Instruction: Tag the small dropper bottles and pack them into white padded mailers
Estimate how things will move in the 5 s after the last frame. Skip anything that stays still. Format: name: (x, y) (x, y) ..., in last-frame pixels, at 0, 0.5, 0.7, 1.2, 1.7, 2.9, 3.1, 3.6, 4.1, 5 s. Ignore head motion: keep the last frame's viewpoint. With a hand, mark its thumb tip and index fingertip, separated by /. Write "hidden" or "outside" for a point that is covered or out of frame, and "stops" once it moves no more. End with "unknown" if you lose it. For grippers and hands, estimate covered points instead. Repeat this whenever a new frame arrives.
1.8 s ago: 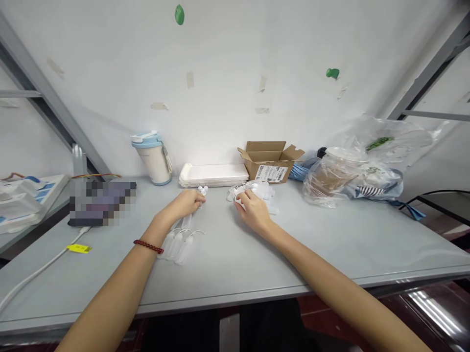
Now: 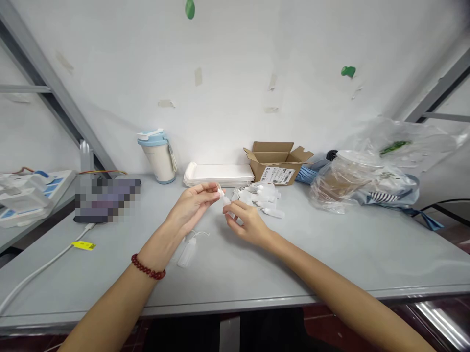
small white bottle cap: (220, 193) (223, 192) (223, 193) (224, 193) (223, 194) hidden hidden (228, 205) hidden hidden
left hand: (221, 194)/(220, 187) (225, 195)/(224, 188) (223, 194)/(224, 186) (224, 193)/(226, 188) (226, 193)/(225, 192) (228, 197)/(225, 203) (230, 198)/(226, 211) (234, 210)/(232, 212) (232, 197)/(224, 217) (231, 208)/(225, 217)
right hand: (229, 216)/(222, 216) (229, 208)/(232, 206) (230, 206)/(233, 204) (232, 206)/(235, 202) (230, 209)/(234, 198) (234, 199)/(228, 202) (239, 195)/(232, 198) (239, 191)/(236, 201) (231, 203)/(229, 200) (233, 201)/(239, 214)

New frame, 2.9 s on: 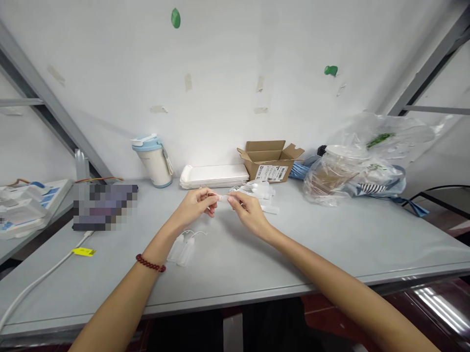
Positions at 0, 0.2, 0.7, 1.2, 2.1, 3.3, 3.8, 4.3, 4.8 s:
small translucent dropper bottle: (178, 223) (178, 223) (178, 223) (178, 223) (178, 223) (178, 223) (178, 223) (181, 222) (231, 210)
small white bottle cap: hidden hidden hidden hidden hidden (198, 195) (191, 194) (189, 191) (204, 190)
left hand: (222, 196)/(220, 202) (224, 198)/(222, 210) (229, 209)/(228, 210) (226, 196)/(220, 216) (226, 207)/(221, 216) (201, 199)/(207, 197) (196, 195)/(197, 191) (194, 191)/(193, 188) (207, 193)/(203, 191)
right hand: (229, 198)/(224, 202) (233, 194)/(227, 198) (233, 190)/(231, 201) (226, 202)/(224, 199) (228, 200)/(234, 212) (233, 204)/(228, 199) (207, 212)/(202, 205) (179, 222)/(183, 228) (229, 204)/(223, 205)

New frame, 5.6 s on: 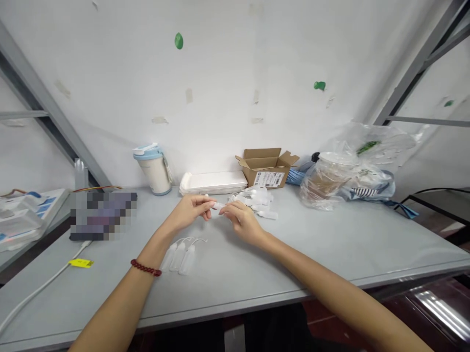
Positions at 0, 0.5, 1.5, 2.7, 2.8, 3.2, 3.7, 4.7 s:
small translucent dropper bottle: (219, 207) (219, 212) (223, 211) (224, 207) (227, 209) (228, 218) (241, 196) (232, 210)
small white bottle cap: (212, 205) (215, 210) (218, 211) hidden hidden (220, 218) (235, 192) hidden
left hand: (217, 203)/(219, 206) (219, 207)/(218, 214) (222, 207)/(219, 214) (222, 204)/(214, 221) (222, 206)/(218, 220) (225, 214)/(228, 215) (196, 205)/(199, 202) (201, 206)/(206, 205)
right hand: (229, 214)/(220, 218) (230, 218)/(219, 218) (229, 205)/(228, 209) (229, 212)/(230, 210) (229, 210)/(232, 211) (231, 200)/(234, 214) (246, 190)/(246, 195) (234, 211)/(230, 205)

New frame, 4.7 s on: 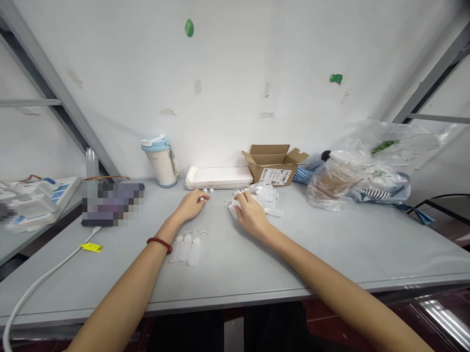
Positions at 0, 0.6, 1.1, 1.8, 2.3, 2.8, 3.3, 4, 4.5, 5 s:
small translucent dropper bottle: (195, 251) (193, 251) (214, 225) (220, 207) (220, 209) (228, 202) stops
small white bottle cap: (205, 194) (201, 199) (206, 201) (215, 204) (218, 200) (222, 196) (221, 199) (221, 201) stops
left hand: (206, 199)/(210, 198) (202, 201)/(209, 198) (206, 201)/(210, 200) (217, 203)/(217, 201) (219, 200)/(221, 197) (222, 198)/(221, 194) (222, 193)/(222, 202) (222, 199)/(223, 202) (224, 203)/(226, 204) (226, 198)/(218, 209)
right hand: (238, 206)/(235, 200) (194, 280)/(189, 256) (211, 242)/(210, 239) (219, 223)/(215, 219) (226, 225)/(222, 224) (234, 206)/(236, 204) (231, 206)/(233, 205) (233, 202)/(235, 204) stops

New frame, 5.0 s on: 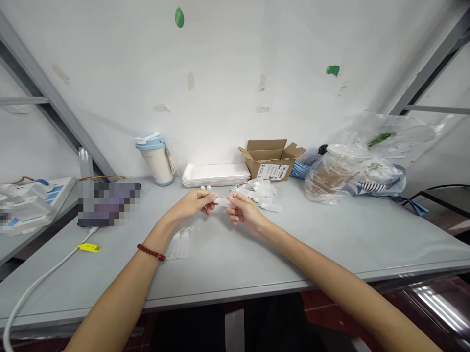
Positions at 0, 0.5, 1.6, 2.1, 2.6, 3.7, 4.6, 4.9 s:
small translucent dropper bottle: (183, 245) (183, 245) (183, 245) (183, 245) (183, 245) (183, 245) (207, 221) (210, 210)
small white bottle cap: (203, 188) (203, 188) (203, 188) (203, 188) (203, 188) (201, 190) (200, 198) (205, 200)
left hand: (222, 195)/(214, 207) (220, 199)/(218, 206) (225, 197)/(220, 212) (226, 198)/(219, 212) (222, 199)/(219, 211) (199, 195)/(206, 192) (204, 198)/(203, 196) (205, 199)/(208, 197)
right hand: (227, 197)/(231, 202) (227, 201)/(227, 213) (230, 192)/(238, 207) (228, 198)/(231, 210) (231, 194)/(241, 207) (217, 221)/(210, 211) (214, 230)/(209, 231) (219, 220)/(210, 219)

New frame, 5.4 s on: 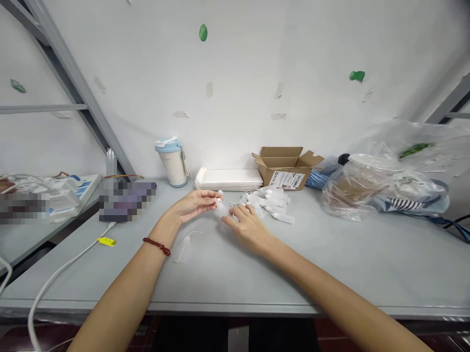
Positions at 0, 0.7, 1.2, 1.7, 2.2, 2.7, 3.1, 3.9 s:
small translucent dropper bottle: (222, 209) (228, 207) (233, 207) (234, 206) (234, 204) (237, 205) (236, 201) (240, 207)
small white bottle cap: (218, 200) (223, 203) (227, 202) (229, 203) (229, 201) (231, 203) hidden hidden
left hand: (217, 201)/(221, 197) (226, 203)/(227, 199) (229, 200)/(226, 200) (231, 202)/(227, 200) (232, 198)/(229, 210) (235, 201)/(233, 208) (233, 197)/(229, 211) (237, 204)/(236, 210)
right hand: (234, 221)/(224, 221) (237, 214)/(233, 215) (236, 208)/(240, 209) (239, 203)/(243, 207) (240, 201)/(243, 206) (243, 198)/(247, 203) (242, 203)/(241, 202) (245, 200)/(246, 210)

